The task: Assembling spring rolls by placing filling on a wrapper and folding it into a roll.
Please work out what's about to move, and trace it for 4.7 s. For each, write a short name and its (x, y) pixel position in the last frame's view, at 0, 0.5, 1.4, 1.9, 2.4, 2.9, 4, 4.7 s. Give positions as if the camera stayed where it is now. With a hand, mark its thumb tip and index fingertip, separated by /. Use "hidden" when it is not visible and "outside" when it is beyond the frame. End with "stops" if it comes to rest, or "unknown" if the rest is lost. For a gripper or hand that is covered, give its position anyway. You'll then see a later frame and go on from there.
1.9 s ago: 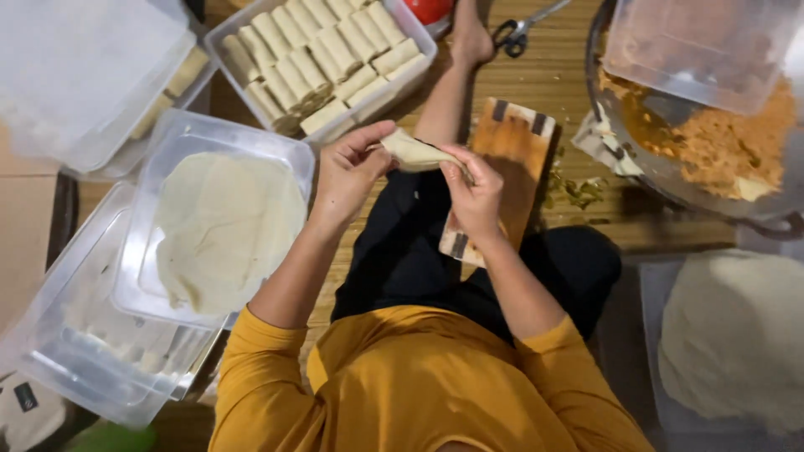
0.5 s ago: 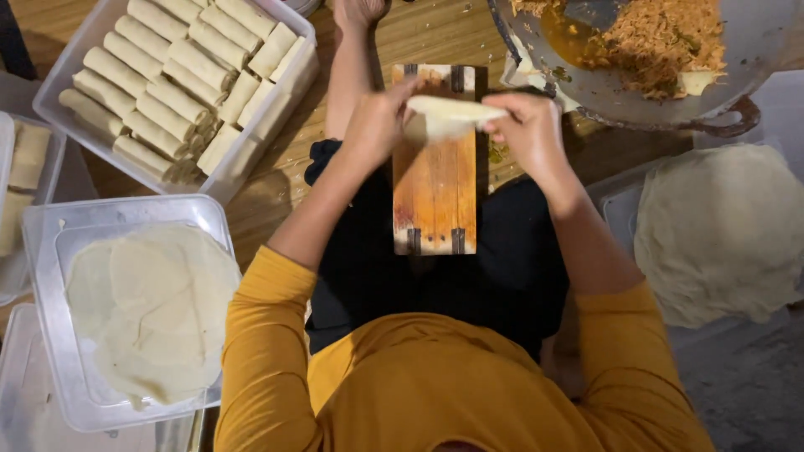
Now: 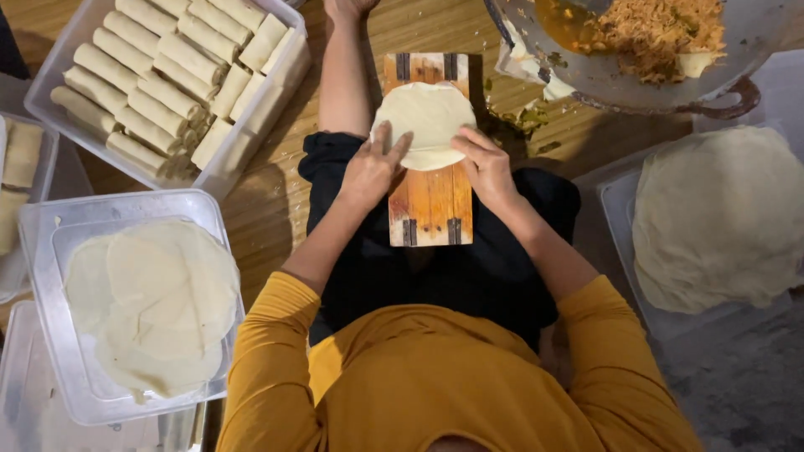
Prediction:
hinged wooden folding board: (428, 149) (428, 149) (428, 149) (420, 154) (411, 154) (415, 140) (423, 129) (423, 129)
portion of shredded orange filling: hidden hidden hidden hidden hidden hidden (681, 6) (551, 45)
left hand: (401, 161)/(410, 132) (415, 196)/(407, 152) (398, 89)/(385, 88) (386, 80)/(367, 66) (385, 91)/(358, 79) (368, 86)/(347, 62) (374, 84)/(357, 63) (369, 131)/(360, 109)
right hand: (463, 151)/(450, 137) (451, 192)/(449, 157) (428, 91)/(438, 85) (426, 93)/(456, 45) (438, 85)/(471, 61) outside outside/(707, 5) (564, 53)/(571, 28)

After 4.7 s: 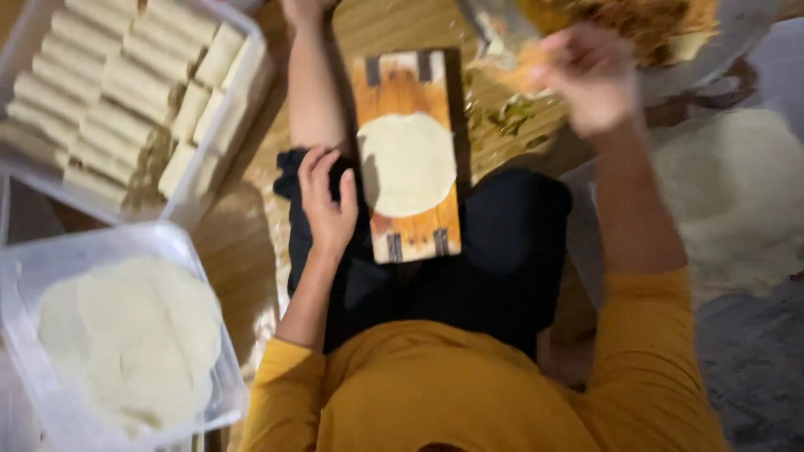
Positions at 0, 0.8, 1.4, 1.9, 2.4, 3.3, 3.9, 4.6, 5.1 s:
portion of shredded orange filling: (528, 68) (401, 191) (404, 188) (400, 190) (408, 193) (403, 199) (401, 193) (405, 196) (410, 194)
left hand: (347, 174)/(335, 154) (395, 200)/(390, 199) (395, 198)/(392, 195) (400, 200)/(397, 197) (401, 201)/(395, 194) (394, 192)/(392, 189) (390, 200)/(391, 198) stops
right hand: (542, 74)/(548, 49) (438, 185)/(438, 176) (421, 192)/(414, 186) (412, 196)/(411, 194) (411, 171)/(407, 165) (411, 206)/(413, 196) (409, 199)/(408, 193) (415, 190)/(411, 189) (429, 203)/(424, 193)

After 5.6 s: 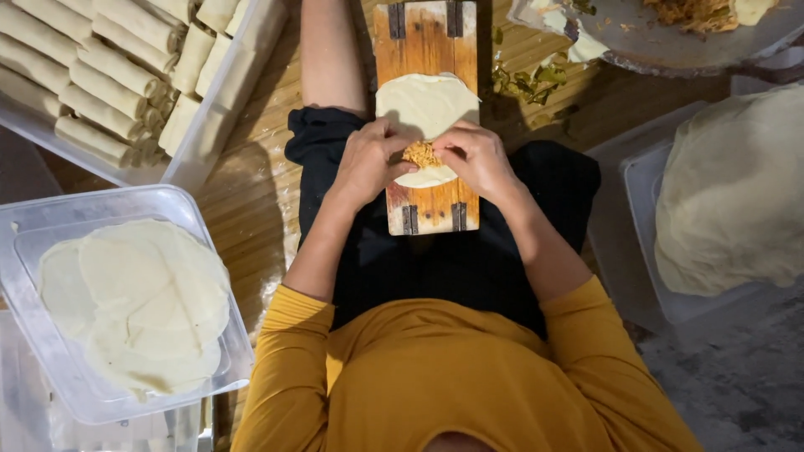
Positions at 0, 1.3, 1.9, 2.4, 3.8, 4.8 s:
round spring roll wrapper: (427, 128) (431, 127) (427, 126) (431, 125) (410, 126) (412, 128)
left hand: (416, 172)/(414, 147) (415, 170)/(411, 166) (416, 156)/(415, 145) (420, 148)/(423, 133) (427, 174)/(433, 139) (427, 173)/(415, 133)
right hand: (439, 154)/(434, 148) (440, 167)/(438, 163) (441, 153)/(439, 143) (445, 150)/(445, 133) (427, 211)/(454, 173) (445, 168)/(443, 157)

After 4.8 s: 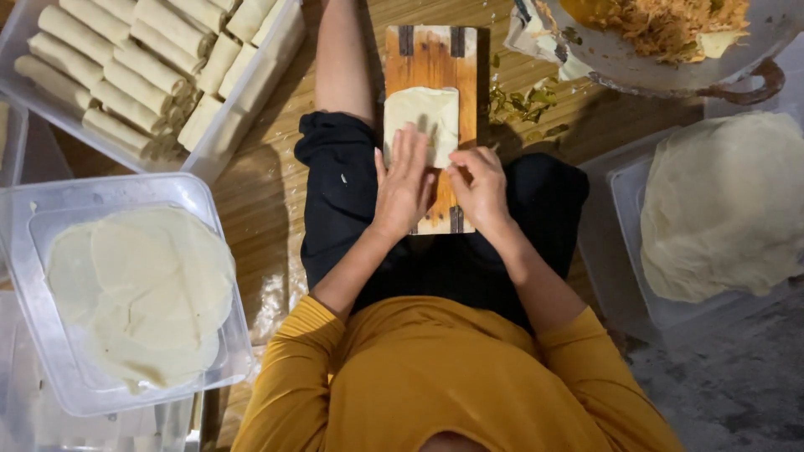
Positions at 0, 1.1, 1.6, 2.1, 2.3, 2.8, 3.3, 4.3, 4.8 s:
left hand: (432, 174)/(423, 134) (421, 166)/(418, 157) (424, 168)/(420, 157) (438, 168)/(428, 149) (442, 177)/(432, 148) (397, 105)/(403, 94) (406, 112)/(410, 104) (410, 118)/(410, 95) (426, 156)/(418, 143)
right hand: (449, 169)/(449, 158) (413, 122)/(417, 98) (417, 125)/(418, 104) (456, 157)/(457, 151) (444, 177)/(449, 160) (448, 124)/(448, 124) (445, 132)/(451, 134) (435, 144)/(441, 142) (452, 172)/(454, 151)

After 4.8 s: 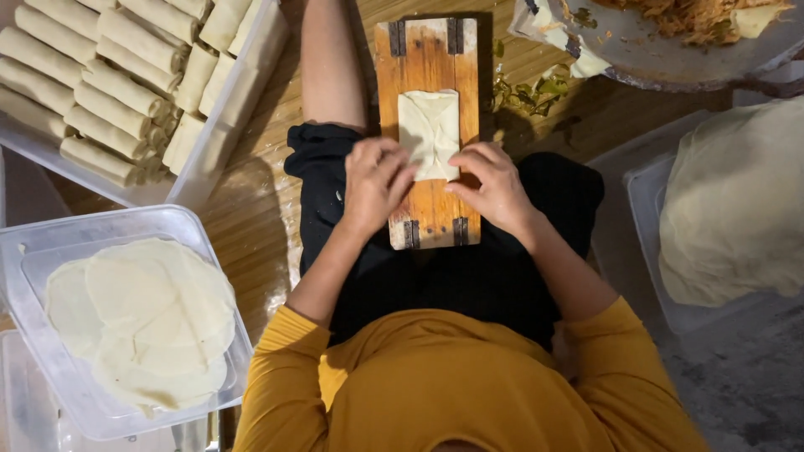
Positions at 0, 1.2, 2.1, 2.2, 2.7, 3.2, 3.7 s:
round spring roll wrapper: (428, 134) (423, 122) (430, 117) (432, 120) (423, 120) (427, 116) (420, 116)
left hand: (419, 168)/(410, 156) (420, 162)/(414, 138) (425, 136)/(423, 107) (419, 118)/(416, 102) (408, 111)/(400, 102) (413, 91)/(358, 30) (409, 94)/(350, 42)
right hand: (447, 183)/(448, 162) (436, 154)/(442, 138) (452, 105)/(448, 105) (448, 102)/(446, 98) (435, 97)/(443, 94) (446, 85)/(461, 83) (431, 125)/(421, 109)

